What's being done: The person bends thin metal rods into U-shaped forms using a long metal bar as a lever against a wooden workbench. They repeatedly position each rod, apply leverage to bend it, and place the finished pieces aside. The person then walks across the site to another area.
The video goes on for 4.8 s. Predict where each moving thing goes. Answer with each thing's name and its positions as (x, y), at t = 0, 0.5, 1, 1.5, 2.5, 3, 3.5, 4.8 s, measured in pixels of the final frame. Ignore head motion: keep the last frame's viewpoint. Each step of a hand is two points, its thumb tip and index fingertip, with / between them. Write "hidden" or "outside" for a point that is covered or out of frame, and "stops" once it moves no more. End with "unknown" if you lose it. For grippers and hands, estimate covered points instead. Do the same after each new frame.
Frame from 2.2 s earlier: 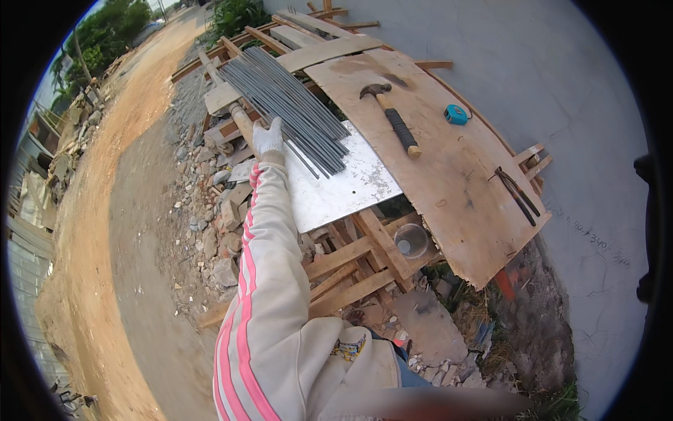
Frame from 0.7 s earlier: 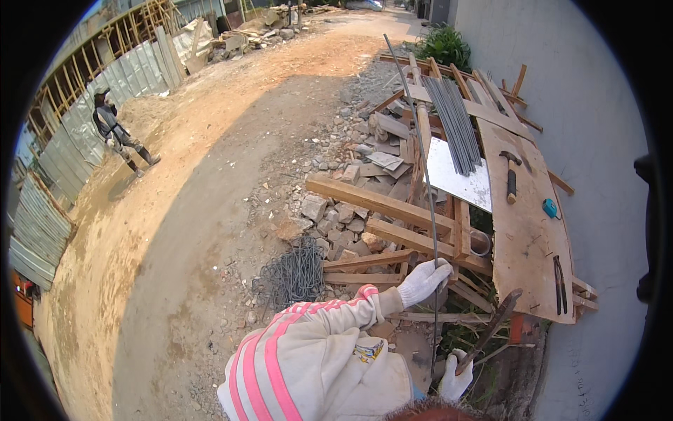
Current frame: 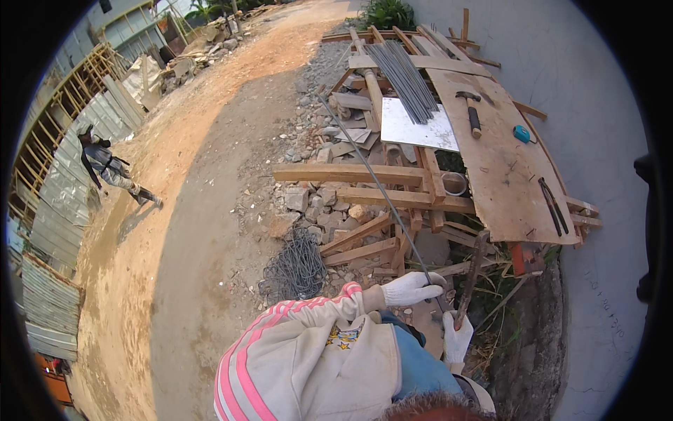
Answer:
thin gray steel rod: (387, 198) (454, 266) (476, 290) (514, 331) (530, 263) (530, 251) (527, 224) (519, 184)
rusty notched metal bending bar: (470, 284) (487, 337) (485, 342) (517, 366) (543, 298) (574, 257) (533, 187) (513, 202)
left hand: (441, 289)/(445, 282) (454, 253)/(455, 257) (465, 318)/(463, 316) (474, 247)/(475, 248) (529, 216)/(531, 207) stops
right hand: (447, 315)/(448, 318) (455, 363)/(456, 364) (456, 365)/(455, 372) (488, 383)/(486, 392) (525, 321)/(528, 337) (555, 277)/(557, 283) (539, 216)/(545, 216) (521, 210)/(527, 211)

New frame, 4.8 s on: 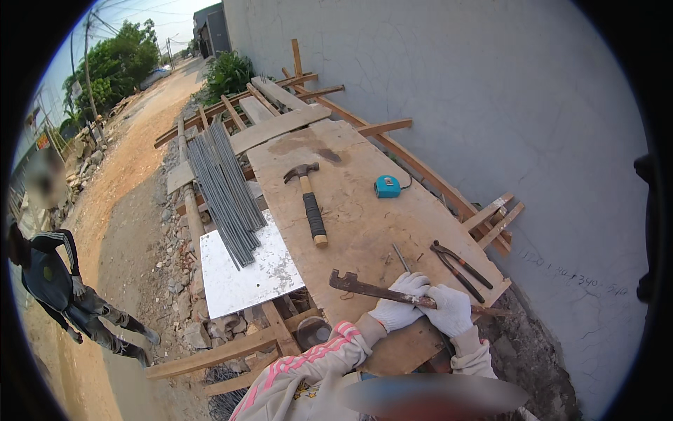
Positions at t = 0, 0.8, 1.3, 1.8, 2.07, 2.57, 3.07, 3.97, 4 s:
thin gray steel rod: (406, 267) (406, 266) (406, 266) (408, 266) (407, 266) (407, 266) (446, 343) (451, 348) (451, 348)
rusty notched metal bending bar: (405, 298) (400, 296) (399, 296) (400, 295) (401, 295) (401, 296) (455, 319) (483, 369) (480, 367)
left hand: (427, 304)/(429, 292) (428, 303)/(429, 294) (429, 303)/(429, 294) (428, 302)/(429, 293) (428, 303)/(430, 292) (429, 303)/(429, 292) (426, 303)/(426, 289) (426, 292)/(422, 277) (425, 291)/(421, 275)
right hand: (419, 304)/(427, 299) (421, 303)/(428, 298) (423, 303)/(432, 299) (421, 302)/(430, 298) (420, 302)/(428, 297) (420, 303)/(426, 297) (473, 331)/(482, 325) (470, 403)/(475, 403) (469, 401)/(475, 399)

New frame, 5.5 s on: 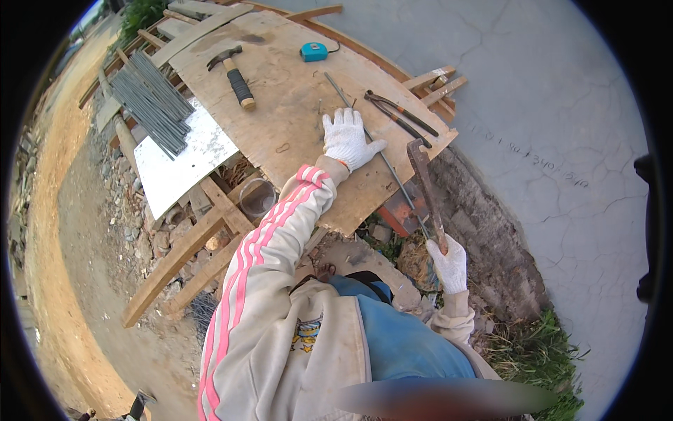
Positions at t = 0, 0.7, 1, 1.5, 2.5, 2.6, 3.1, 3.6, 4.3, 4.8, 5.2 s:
thin gray steel rod: (404, 192) (410, 208) (412, 218) (407, 213) (398, 213) (405, 218) (414, 221) (419, 242) (414, 254) (418, 246) (410, 254)
rusty notched metal bending bar: (431, 205) (456, 216) (460, 242) (468, 228) (458, 222) (457, 218) (459, 209) (465, 238) (443, 288) (444, 296) (438, 305)
left hand: (382, 142)/(354, 112) (378, 141)/(352, 110) (375, 139)/(349, 109) (373, 134)/(346, 105) (367, 128)/(340, 104) (369, 128)/(344, 110) (465, 339)/(462, 345) (398, 358)/(398, 365) (315, 344)/(311, 333) (308, 340)/(301, 328) (289, 322)/(283, 308)
right hand: (429, 243)/(436, 242) (458, 261)/(466, 258) (473, 268)/(482, 271) (477, 238)/(489, 235) (514, 244)/(520, 242) (516, 242)/(521, 239) (517, 239)/(520, 234) (501, 293)/(506, 295) (452, 356)/(456, 351) (452, 355)/(454, 352) (440, 367)/(443, 367)

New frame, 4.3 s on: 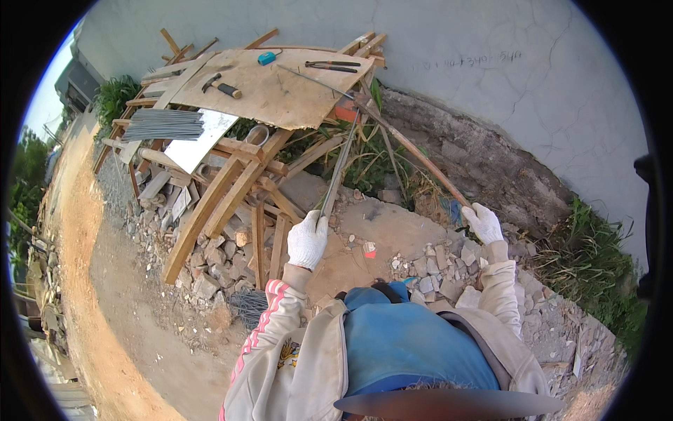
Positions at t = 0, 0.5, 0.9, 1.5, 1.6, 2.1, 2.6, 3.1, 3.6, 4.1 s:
thin gray steel rod: (357, 111) (361, 109) (356, 112) (341, 113) (341, 113) (339, 110) (344, 107) outside outside (344, 87)
rusty notched metal bending bar: (417, 153) (419, 154) (415, 157) (388, 174) (388, 172) (377, 175) (391, 162) (442, 122) (474, 118) (437, 113)
left hand: (325, 218)/(320, 215) (318, 218)/(311, 214) (298, 207)/(293, 202) (266, 174)/(268, 169) (268, 173)/(269, 168) (261, 170)/(263, 167) (286, 177)/(287, 177) (200, 141)/(206, 141) (183, 174)/(192, 172) (253, 186)/(256, 184)
right hand: (464, 209)/(471, 212) (461, 205)/(468, 211) (453, 214)/(463, 224) (400, 240)/(413, 253) (401, 239)/(413, 252) (382, 247)/(396, 262) (404, 234)/(417, 243) (389, 225)/(396, 233) (435, 142)/(448, 138) (431, 169)/(440, 171)

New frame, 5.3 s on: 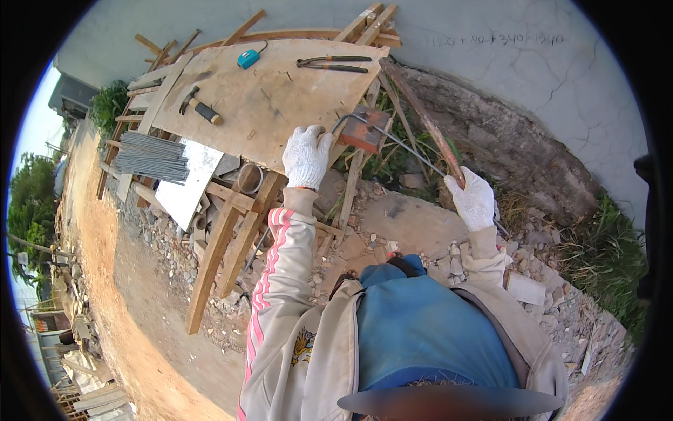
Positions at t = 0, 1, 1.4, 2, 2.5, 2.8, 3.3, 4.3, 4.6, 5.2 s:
rusty notched metal bending bar: (429, 123) (452, 141) (453, 135) (453, 124) (453, 129) (457, 126) (461, 154) (468, 173) (459, 192) (439, 218)
left hand: (327, 138)/(318, 134) (342, 122)/(336, 122) (343, 123)/(337, 122) (342, 124)/(336, 123) (341, 124)/(335, 124) (341, 122)/(335, 121) (341, 119)/(336, 118) (385, 221)/(393, 219) (371, 209)/(370, 221) (353, 192)/(353, 205)
right hand: (447, 177)/(457, 178) (492, 182)/(507, 181) (487, 149)/(503, 144) (484, 122)/(492, 117) (519, 124)/(522, 117) (525, 128)/(527, 122) (528, 192)/(536, 194) (514, 237)/(520, 239) (489, 272)/(498, 279) (444, 284)/(460, 300)

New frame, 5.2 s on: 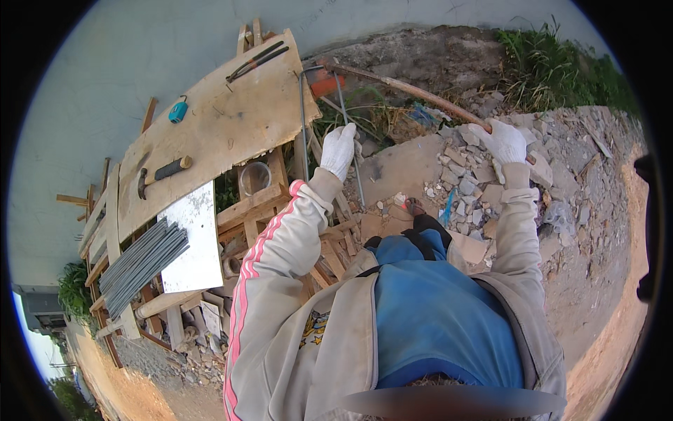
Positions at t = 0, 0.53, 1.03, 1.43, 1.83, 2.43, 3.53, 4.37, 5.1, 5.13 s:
thin gray steel rod: (312, 68) (309, 69) (310, 70) (312, 69) (316, 68) (315, 28) (249, 75) (225, 99) (243, 100) (244, 101)
rusty notched metal bending bar: (423, 95) (416, 97) (411, 94) (414, 100) (418, 107) (380, 70) (351, 25) (300, 48) (353, 21) (359, 24)
left hand: (351, 124)/(359, 138) (340, 120)/(339, 130) (345, 125)/(348, 139) (343, 127)/(345, 136) (333, 131)/(337, 139) (342, 99)/(350, 107) (329, 87)/(333, 92) (264, 94)/(241, 103) (261, 93)/(227, 103) (261, 94)/(227, 104)
right hand: (471, 128)/(491, 135) (464, 136)/(484, 143) (468, 135)/(484, 140) (465, 140)/(483, 146) (459, 144)/(476, 148) (434, 145)/(444, 148) (399, 70)/(405, 71) (345, 77)/(353, 79) (400, 58)/(405, 60) (407, 59)/(413, 61)

